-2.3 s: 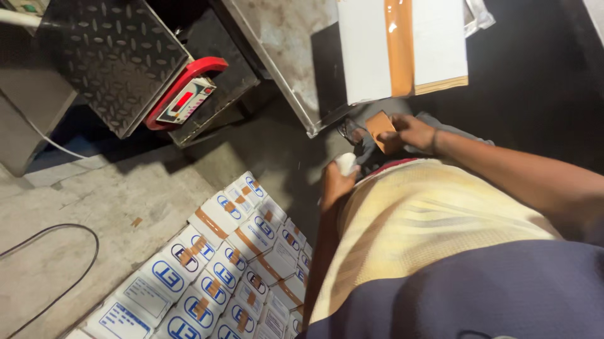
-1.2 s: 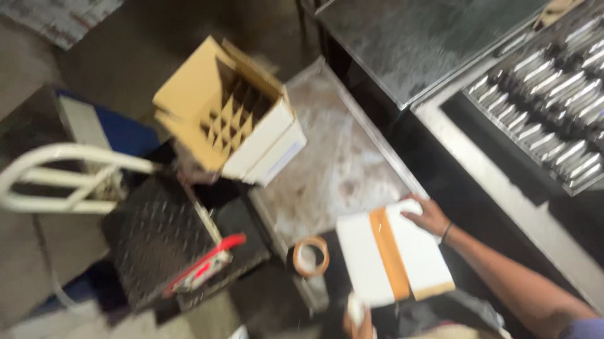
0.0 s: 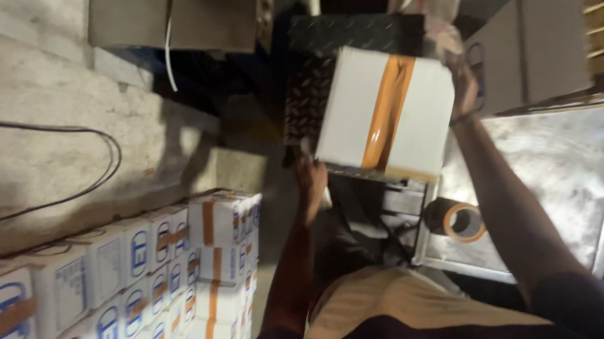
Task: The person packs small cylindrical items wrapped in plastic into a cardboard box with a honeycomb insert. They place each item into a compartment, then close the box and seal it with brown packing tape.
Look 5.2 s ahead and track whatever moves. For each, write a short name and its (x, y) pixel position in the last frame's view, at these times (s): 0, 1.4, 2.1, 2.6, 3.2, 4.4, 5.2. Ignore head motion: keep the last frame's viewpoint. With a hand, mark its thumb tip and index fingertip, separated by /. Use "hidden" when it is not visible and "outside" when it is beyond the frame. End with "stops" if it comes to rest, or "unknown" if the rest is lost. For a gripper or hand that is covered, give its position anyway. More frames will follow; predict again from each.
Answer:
sealed white box with brown tape: (387, 115) (370, 167) outside (258, 327) (232, 251) (223, 258) hidden
white bundle of plastic bags: (310, 155) (309, 189) outside (215, 336) (226, 306) (205, 301) (315, 260)
left hand: (322, 148)/(306, 144) (335, 185)/(334, 178) outside (222, 331)/(228, 324) (227, 293)/(229, 293) (210, 284)/(211, 294) (342, 260)/(331, 249)
right hand: (466, 44)/(448, 37) (383, 104)/(372, 102) outside (257, 289)/(254, 282) (244, 256)/(249, 256) (269, 266)/(269, 261) (384, 322)/(380, 316)

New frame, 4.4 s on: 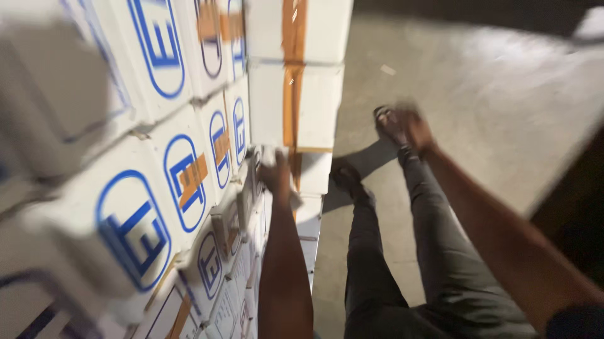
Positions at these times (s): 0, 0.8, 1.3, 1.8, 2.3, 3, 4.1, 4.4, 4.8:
white bundle of plastic bags: (277, 168) outside outside hidden hidden hidden hidden hidden hidden
left hand: (282, 145)/(282, 159) outside unknown
right hand: (400, 109)/(392, 103) outside unknown

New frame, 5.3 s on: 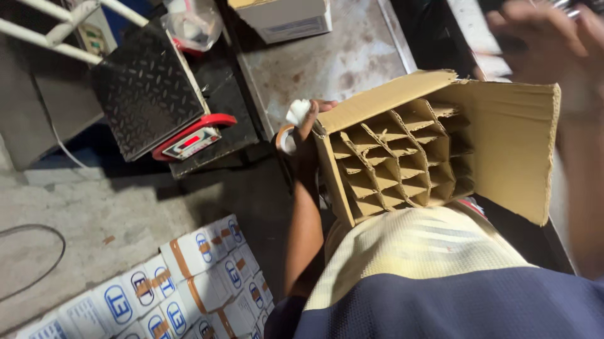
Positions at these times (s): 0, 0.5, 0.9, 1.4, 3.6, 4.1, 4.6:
white bundle of plastic bags: (298, 115) (303, 108) (289, 130) (322, 156) (433, 126) (426, 137) (417, 138)
open cardboard box with honeycomb insert: (398, 155) (402, 161) (381, 152) (361, 107) (363, 113) stops
clear plastic bag: hidden hidden hidden hidden (467, 114) (437, 116) (449, 119)
left hand: (314, 103)/(328, 108) (317, 100)/(331, 102) (317, 119)/(324, 120) (330, 126)/(329, 129) (454, 125)/(441, 120) (443, 134)/(429, 135) (435, 137)/(426, 131)
right hand: (533, 42)/(493, 28) (549, 137)/(526, 126) (441, 114)/(430, 109) (409, 147)/(417, 101) unknown

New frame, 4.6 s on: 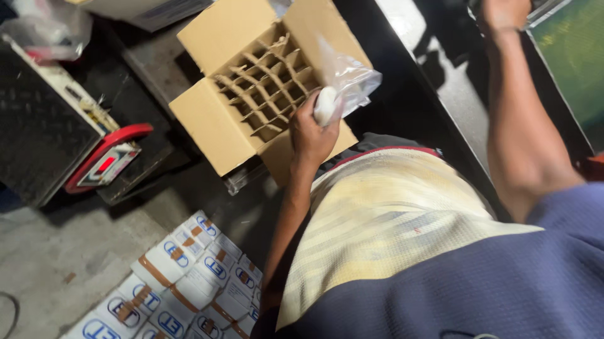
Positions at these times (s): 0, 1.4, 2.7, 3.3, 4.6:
white bundle of plastic bags: (326, 106) (285, 151) (326, 105) (344, 100) (255, 134)
open cardboard box with honeycomb insert: (264, 89) (264, 89) (264, 89) (264, 89) (277, 84)
shiny metal cylinder: (481, 8) (278, 101) stops
shiny metal cylinder: hidden hidden (505, 17) hidden (268, 87)
clear plastic bag: (351, 80) (279, 101) stops
clear plastic bag: hidden hidden (353, 92) (355, 83) (268, 86)
left hand: (343, 102)/(333, 97) (285, 132)/(287, 123) (345, 98)/(336, 98) (360, 99)/(362, 105) (277, 127)/(261, 132)
right hand: outside/(483, 3) (316, 109)/(314, 108) (470, 10)/(481, 23) (359, 84)/(349, 75) (344, 117)/(336, 80)

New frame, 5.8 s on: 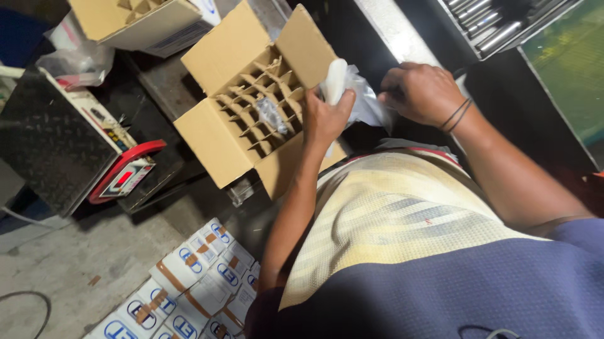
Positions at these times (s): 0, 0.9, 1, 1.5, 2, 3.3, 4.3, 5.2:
white bundle of plastic bags: (335, 85) (311, 101) (314, 99) (277, 145) (288, 153) (329, 107) (329, 129) (282, 165)
shiny metal cylinder: hidden (487, 45) (409, 82) (330, 124) (287, 111) stops
shiny metal cylinder: hidden hidden hidden hidden hidden hidden (328, 109) (276, 94)
clear plastic bag: (366, 102) (340, 97) (340, 92) (319, 128) (289, 112) stops
clear plastic bag: hidden hidden hidden hidden hidden (358, 95) (320, 108) (276, 93)
left hand: (349, 88)/(328, 84) (327, 96)/(316, 93) (330, 96)/(319, 92) (285, 128)/(289, 121) (282, 138)/(288, 128) (334, 110)/(325, 106) (338, 131)/(334, 113) (274, 150)/(284, 143)
right hand: (389, 98)/(394, 91) (501, 21)/(485, 39) (448, 70)/(431, 79) (339, 131)/(328, 109) (314, 119)/(313, 113) (421, 65)/(433, 35) (353, 119)/(352, 96) (292, 79)/(295, 73)

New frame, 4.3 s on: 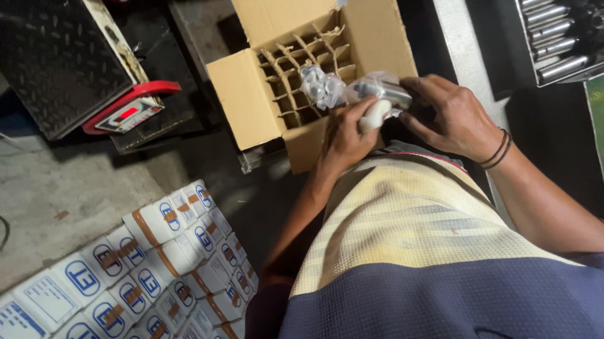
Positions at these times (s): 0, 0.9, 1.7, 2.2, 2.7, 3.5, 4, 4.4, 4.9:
white bundle of plastic bags: (375, 115) (308, 141) (327, 102) (355, 88) (363, 92) (299, 129) (311, 137) (307, 135) (303, 132)
shiny metal cylinder: (387, 93) (327, 65) stops
shiny metal cylinder: hidden hidden hidden hidden hidden (381, 103) (329, 118) (325, 106) (323, 97)
clear plastic bag: (376, 90) (327, 63) stops
clear plastic bag: hidden hidden (393, 91) (371, 85) (384, 86) (369, 98) (328, 117) (324, 106) (323, 96)
left hand: (383, 119)/(386, 99) (304, 123)/(314, 118) (348, 91)/(354, 94) (366, 96)/(359, 88) (380, 96)/(371, 84) (309, 101)/(305, 97) (315, 117)/(313, 107) (316, 119)/(313, 105) (306, 115)/(302, 106)
right hand: (407, 110)/(409, 86) (340, 54)/(343, 48) (408, 73)/(408, 86) (470, 64)/(503, 28) outside (379, 111)/(386, 89) (334, 139)/(328, 106) (334, 111)/(332, 94) (334, 110)/(335, 92)

